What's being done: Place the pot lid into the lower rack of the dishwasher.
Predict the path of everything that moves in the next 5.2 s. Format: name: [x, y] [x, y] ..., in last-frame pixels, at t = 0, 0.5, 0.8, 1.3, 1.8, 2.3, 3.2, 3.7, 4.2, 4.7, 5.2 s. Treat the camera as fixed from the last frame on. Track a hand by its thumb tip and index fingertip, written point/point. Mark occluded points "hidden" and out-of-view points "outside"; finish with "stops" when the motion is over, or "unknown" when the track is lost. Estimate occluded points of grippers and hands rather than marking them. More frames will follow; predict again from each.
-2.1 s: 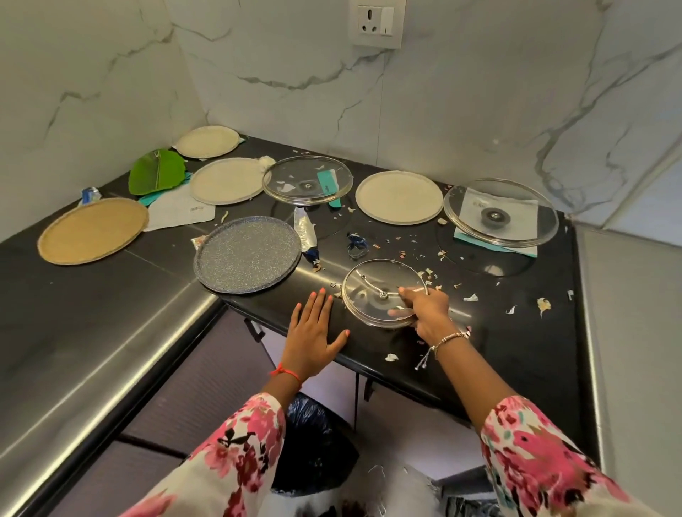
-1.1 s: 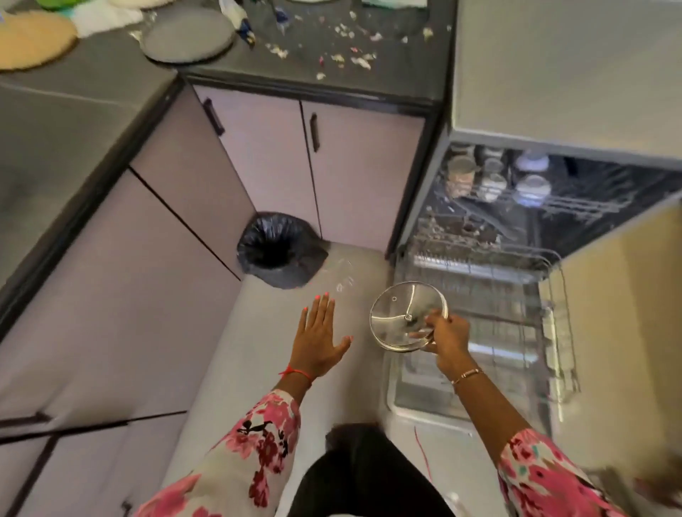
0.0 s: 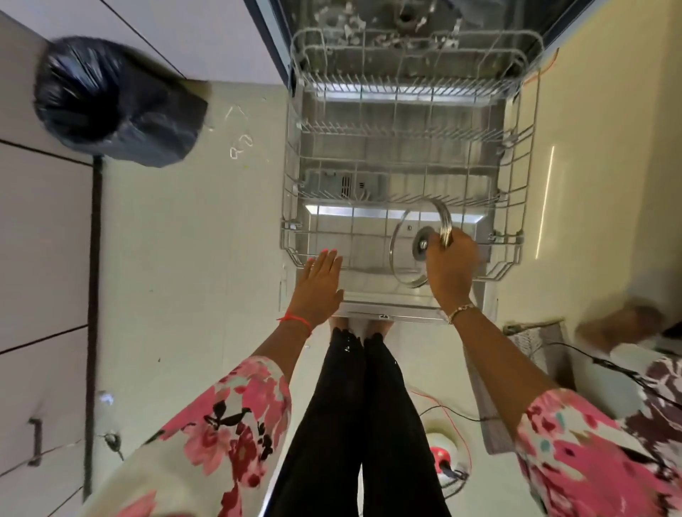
small glass pot lid: [420, 243] [388, 214] [381, 214] [375, 215] stops
left hand: [340, 285]/[338, 249] [330, 267]/[342, 244] [328, 266]/[343, 241] [336, 267]/[343, 244] [228, 185]/[193, 127] outside unknown
right hand: [434, 230]/[433, 245] [394, 201]/[395, 211] [386, 200]/[390, 204] [370, 212]/[383, 211] [274, 146]/[299, 92] outside unknown

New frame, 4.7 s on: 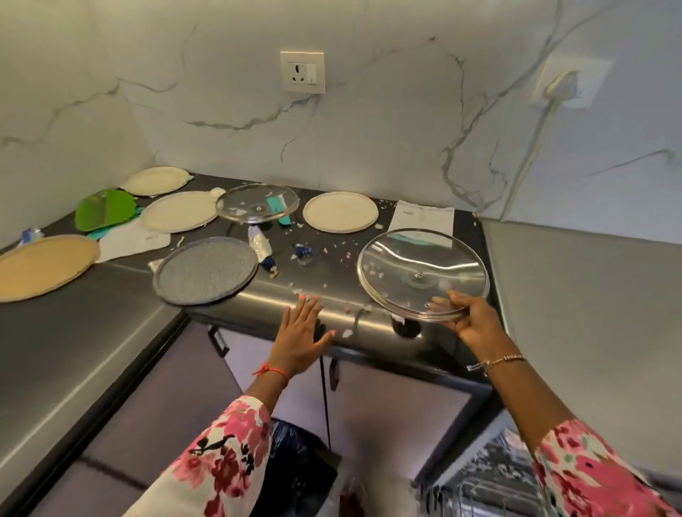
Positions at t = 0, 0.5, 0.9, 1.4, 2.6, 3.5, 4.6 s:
large glass pot lid: [422, 275] outside outside outside outside outside hidden
left hand: [333, 327]/[322, 298] outside outside outside outside outside outside/[241, 457]
right hand: [446, 302]/[441, 296] outside outside outside outside outside outside/[393, 445]

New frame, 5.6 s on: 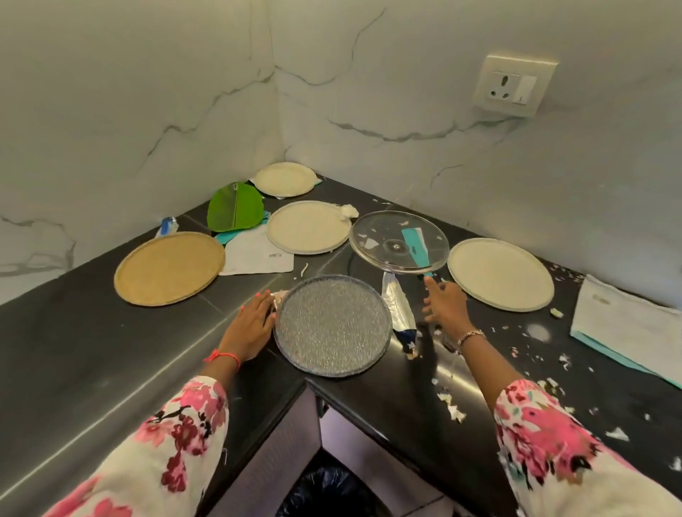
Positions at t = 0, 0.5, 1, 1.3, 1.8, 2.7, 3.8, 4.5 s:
large glass pot lid: [399, 242] [399, 241] [397, 252] [400, 288] outside hidden hidden outside
left hand: [274, 311]/[272, 293] [271, 307]/[269, 285] [271, 307]/[269, 285] [269, 321]/[266, 298] outside/[268, 512] unknown
right hand: [426, 274]/[425, 290] [408, 252]/[412, 260] [408, 277]/[407, 270] [422, 316]/[421, 306] outside unknown

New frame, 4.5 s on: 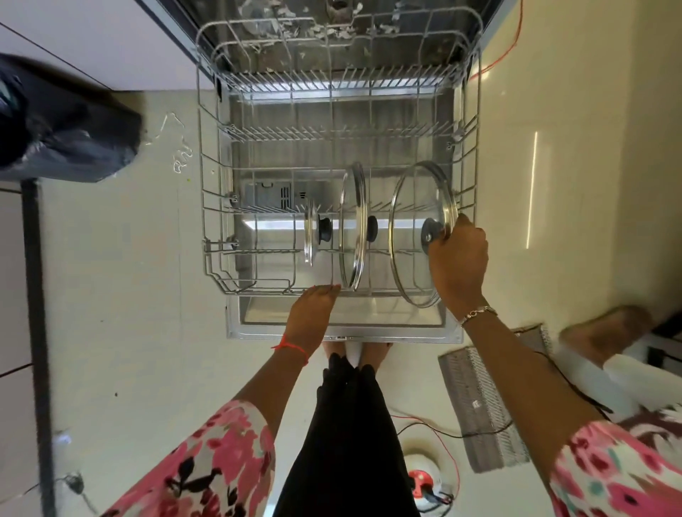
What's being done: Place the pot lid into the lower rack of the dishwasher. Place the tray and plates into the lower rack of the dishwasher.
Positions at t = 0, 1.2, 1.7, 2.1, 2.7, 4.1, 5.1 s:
large glass pot lid: [423, 235] [394, 223] [393, 236] stops
left hand: [323, 301]/[338, 274] [328, 301]/[338, 279] [307, 288]/[290, 241] outside unknown
right hand: [442, 220]/[450, 226] [388, 220]/[405, 209] [371, 239]/[398, 195] unknown

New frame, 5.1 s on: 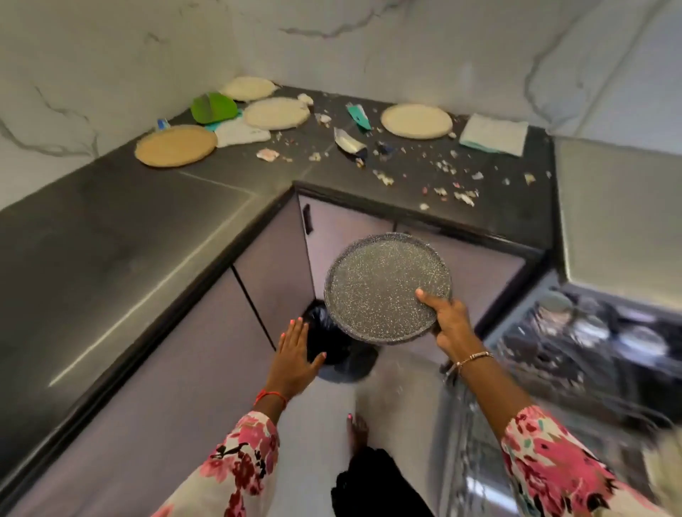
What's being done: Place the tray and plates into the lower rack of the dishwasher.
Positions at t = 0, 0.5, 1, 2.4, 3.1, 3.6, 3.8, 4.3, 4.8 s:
grey speckled round tray: [388, 288] outside outside [604, 418] [579, 417] [566, 416] [569, 418] hidden hidden
left hand: [323, 350]/[303, 319] outside/[441, 493] outside/[582, 515] [483, 435]/[482, 409] [482, 437]/[481, 410] [482, 442]/[481, 411] [501, 452]/[488, 416] [571, 458]/[537, 407] [391, 331]/[371, 291]
right hand: [412, 295]/[419, 291] outside outside [608, 409]/[612, 418] [581, 407]/[582, 413] [556, 411]/[558, 421] [567, 426]/[566, 430] [608, 455]/[599, 409] [457, 333]/[469, 295]

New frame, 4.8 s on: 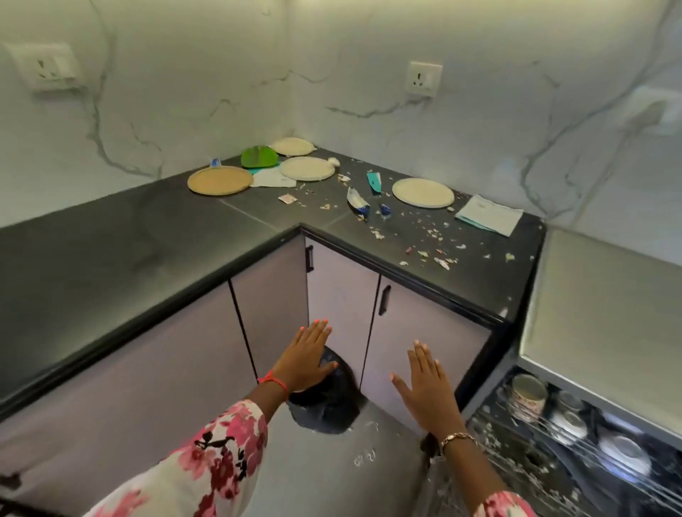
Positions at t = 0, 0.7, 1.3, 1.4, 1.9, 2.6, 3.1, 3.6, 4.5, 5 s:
cream round plate: [423, 193] [423, 193] [423, 193] [422, 192] [423, 197] [427, 197] [424, 201] [419, 209] [423, 462] outside
left hand: [337, 358]/[329, 319] [343, 230]/[334, 210] [352, 211]/[343, 195] [352, 211]/[343, 195] [352, 212]/[344, 196] [352, 211]/[343, 198] [352, 212]/[343, 199] [351, 210]/[342, 196] [323, 444]/[325, 405] outside
right hand: [392, 371]/[413, 341] [392, 233]/[410, 219] [406, 203]/[415, 195] [409, 204]/[416, 199] [410, 206]/[411, 201] [420, 201]/[446, 200] [425, 195]/[432, 205] [425, 207]/[431, 209] [437, 494]/[448, 488] outside

